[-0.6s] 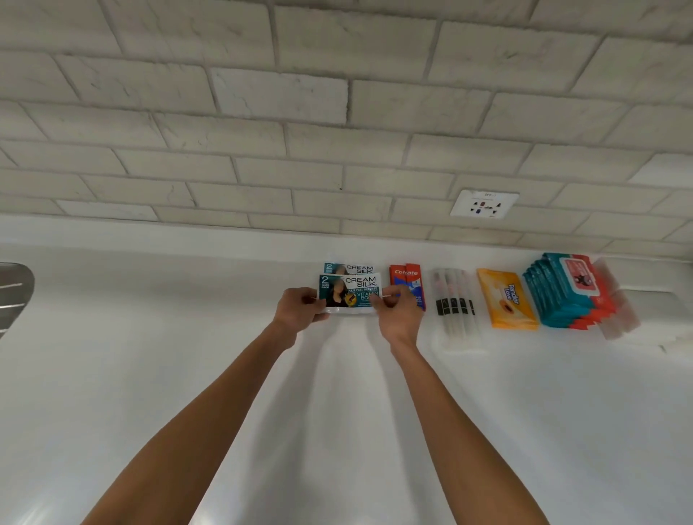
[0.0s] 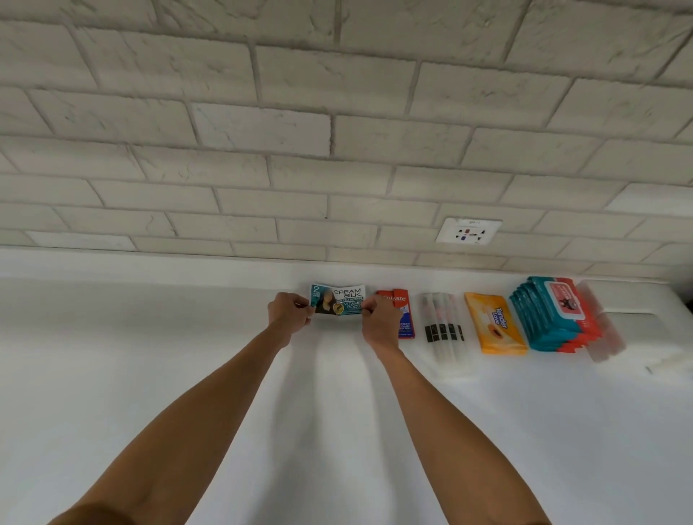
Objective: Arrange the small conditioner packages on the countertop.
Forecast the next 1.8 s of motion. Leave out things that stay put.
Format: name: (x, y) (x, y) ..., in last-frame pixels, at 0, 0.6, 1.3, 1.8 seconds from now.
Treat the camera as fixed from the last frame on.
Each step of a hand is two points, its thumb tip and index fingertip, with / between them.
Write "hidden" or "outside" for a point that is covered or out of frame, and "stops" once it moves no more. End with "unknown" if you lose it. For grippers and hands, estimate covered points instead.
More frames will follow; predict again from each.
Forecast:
left hand: (312, 310)/(309, 307) (309, 317)/(309, 306) (325, 328)/(324, 308) (329, 329)/(326, 301)
right hand: (367, 312)/(362, 310) (364, 324)/(358, 315) (347, 325)/(354, 300) (343, 324)/(355, 301)

